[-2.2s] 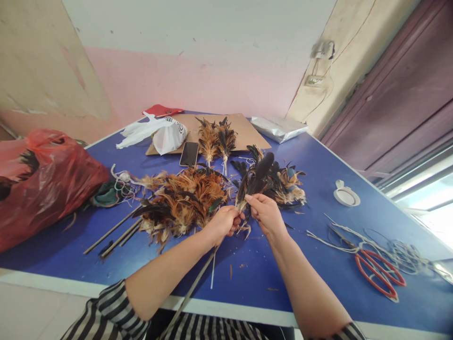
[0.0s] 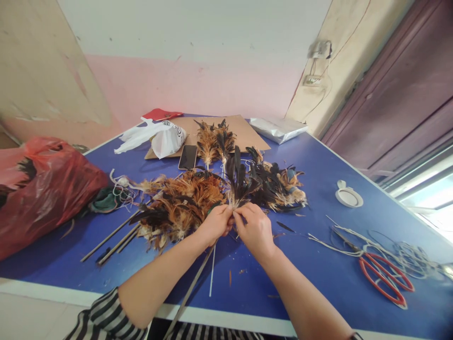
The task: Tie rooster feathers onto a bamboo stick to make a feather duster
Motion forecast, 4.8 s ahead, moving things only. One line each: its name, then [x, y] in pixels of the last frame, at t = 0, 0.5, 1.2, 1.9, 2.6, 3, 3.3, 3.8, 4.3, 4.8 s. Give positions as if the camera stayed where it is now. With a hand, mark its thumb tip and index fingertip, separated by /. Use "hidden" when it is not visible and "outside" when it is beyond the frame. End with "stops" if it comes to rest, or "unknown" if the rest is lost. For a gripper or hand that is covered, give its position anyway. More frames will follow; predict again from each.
bamboo stick with black feathers: [234, 205] [234, 207] [240, 211] [240, 211] [231, 203] [222, 190] [223, 192] [231, 198] [241, 209] [235, 213]
thin thread: hidden hidden hidden hidden hidden hidden hidden [240, 219] [248, 223] [262, 230]
left hand: [239, 204]/[232, 218] [241, 205]/[233, 219] [244, 212]/[239, 225] [244, 217]/[241, 226] [235, 205]/[233, 214] [225, 193]/[223, 200] [226, 195]/[225, 201] [234, 199]/[233, 208] [248, 213]/[246, 223] [239, 217]/[236, 227]
right hand: [237, 213]/[234, 218] [237, 216]/[239, 221] [241, 209]/[242, 214] [240, 209]/[246, 216] [242, 211]/[241, 213] [235, 235]/[233, 236] [241, 219]/[243, 224] [244, 226]/[248, 219] [249, 228]/[250, 217] [269, 234]/[264, 237]

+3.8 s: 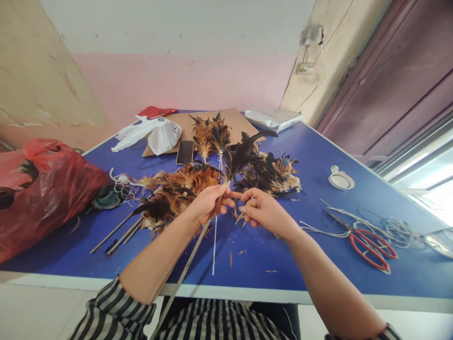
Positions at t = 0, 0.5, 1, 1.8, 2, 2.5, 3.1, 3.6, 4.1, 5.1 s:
bamboo stick with black feathers: [227, 185] [237, 194] [231, 198] [238, 201] [242, 204] [228, 212] [239, 245] [231, 233] [233, 239] [229, 226]
thin thread: [236, 203] [244, 206] [257, 212] [245, 217] [245, 211] [259, 210] [255, 213] hidden hidden [248, 242]
left hand: [230, 186]/[230, 194] [243, 197]/[241, 207] [235, 202]/[232, 211] [242, 203]/[240, 213] [247, 207]/[245, 217] [228, 216]/[223, 225] [235, 248]/[228, 257] [237, 235]/[226, 246] [239, 246]/[228, 253] [232, 229]/[226, 242]
right hand: [240, 209]/[243, 203] [245, 210]/[245, 201] [263, 215]/[259, 218] [255, 217]/[253, 223] [252, 213]/[248, 218] [268, 210]/[264, 214] [262, 209]/[260, 213] [247, 241]/[243, 231] [243, 236]/[237, 235] [255, 241]/[252, 248]

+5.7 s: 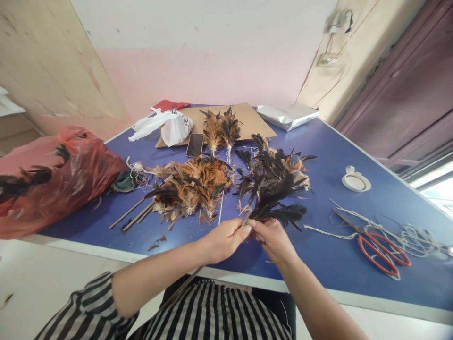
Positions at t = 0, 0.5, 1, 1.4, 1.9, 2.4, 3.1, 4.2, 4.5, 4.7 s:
bamboo stick with black feathers: [247, 222] [249, 222] [249, 228] [249, 231] [250, 228] [248, 227] [242, 223] [237, 246] [218, 215] [217, 211]
thin thread: hidden hidden hidden hidden hidden hidden [260, 229] [241, 227] [226, 226] [232, 229]
left hand: [250, 228]/[247, 238] [252, 225]/[254, 239] [248, 224]/[249, 240] [250, 230]/[252, 241] [256, 229]/[250, 242] [251, 226]/[257, 247] [242, 219]/[240, 236] [242, 244]/[227, 258] [221, 216]/[212, 228] [218, 208]/[210, 225]
right hand: [249, 221]/[258, 233] [252, 221]/[255, 233] [253, 226]/[254, 235] [253, 226]/[256, 235] [252, 224]/[248, 225] [253, 226]/[257, 242] [264, 229]/[264, 232] [240, 225]/[242, 230] [230, 228]/[236, 238] [239, 228]/[234, 233]

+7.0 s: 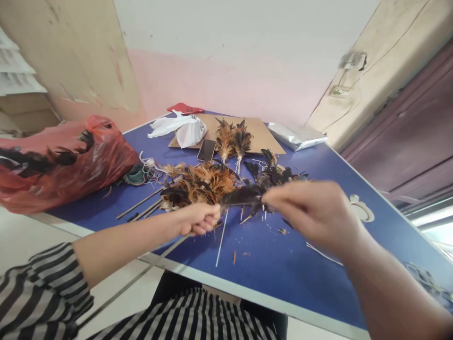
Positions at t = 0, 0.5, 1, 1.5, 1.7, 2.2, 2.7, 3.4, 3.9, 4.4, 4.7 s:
bamboo stick with black feathers: [219, 208] [261, 286] [230, 204] [248, 217] [246, 213] [242, 221] [243, 224] [244, 225] [246, 226] stops
thin thread: [260, 200] [246, 225] [275, 231] [260, 230] [256, 222] [310, 272] [305, 267] [308, 271] stops
left hand: [223, 206]/[212, 218] [262, 272]/[237, 284] [228, 200]/[223, 212] [250, 213]/[246, 224] [248, 210]/[246, 222] [246, 214]/[257, 225] [246, 217]/[257, 225] [247, 218]/[255, 227] [248, 218]/[256, 228] stops
right hand: [265, 206]/[258, 209] [246, 214]/[243, 218] [282, 236]/[275, 237] [259, 223]/[252, 217] [254, 221]/[251, 220] [251, 242]/[248, 232] [249, 235]/[245, 232] [261, 229]/[256, 229] [259, 233]/[253, 234] [263, 231]/[262, 236] [260, 233]/[262, 239]

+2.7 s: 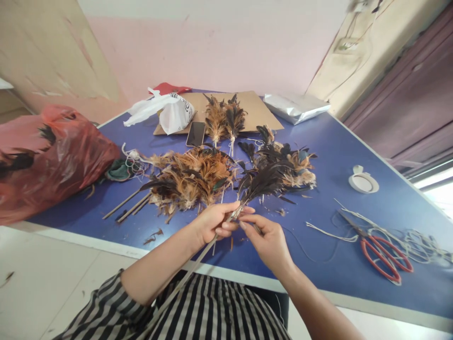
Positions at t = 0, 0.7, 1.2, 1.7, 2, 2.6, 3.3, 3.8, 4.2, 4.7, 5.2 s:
bamboo stick with black feathers: [237, 212] [237, 213] [240, 214] [240, 216] [242, 216] [240, 218] [240, 218] [247, 216] [241, 220] stops
left hand: [240, 204]/[252, 211] [240, 205]/[249, 214] [242, 205]/[251, 215] [241, 206]/[250, 217] [243, 207]/[251, 218] [245, 209]/[247, 221] [234, 224]/[235, 222] [241, 229]/[242, 231] [238, 205]/[239, 208] [237, 219]/[238, 226] [231, 206]/[233, 211]
right hand: [244, 223]/[239, 220] [256, 216]/[251, 216] [254, 221]/[248, 221] [258, 218]/[258, 223] [255, 220]/[258, 226] [246, 210]/[250, 219] [246, 210]/[249, 218] [243, 214]/[253, 228] [244, 213]/[245, 227] stops

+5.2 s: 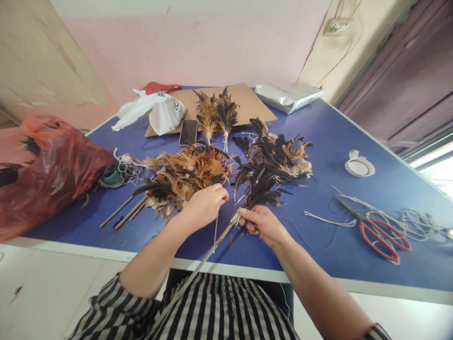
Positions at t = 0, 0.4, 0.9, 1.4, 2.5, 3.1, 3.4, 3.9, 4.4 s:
bamboo stick with black feathers: [236, 217] [237, 217] [238, 218] [237, 217] [232, 208] [237, 212] [233, 209] [228, 213] [230, 213]
left hand: [227, 202]/[230, 207] [235, 213]/[231, 219] [222, 204]/[226, 202] [240, 211]/[243, 217] [236, 213]/[233, 208] [241, 217]/[242, 217] [237, 213]/[237, 214] [231, 203]/[228, 203] [235, 210]/[234, 208]
right hand: [240, 209]/[242, 224] [239, 209]/[242, 225] [241, 210]/[248, 226] [241, 208]/[249, 225] [247, 217]/[252, 223] [241, 217]/[243, 223] [246, 209]/[241, 218] [242, 213]/[237, 216] [238, 210]/[236, 208]

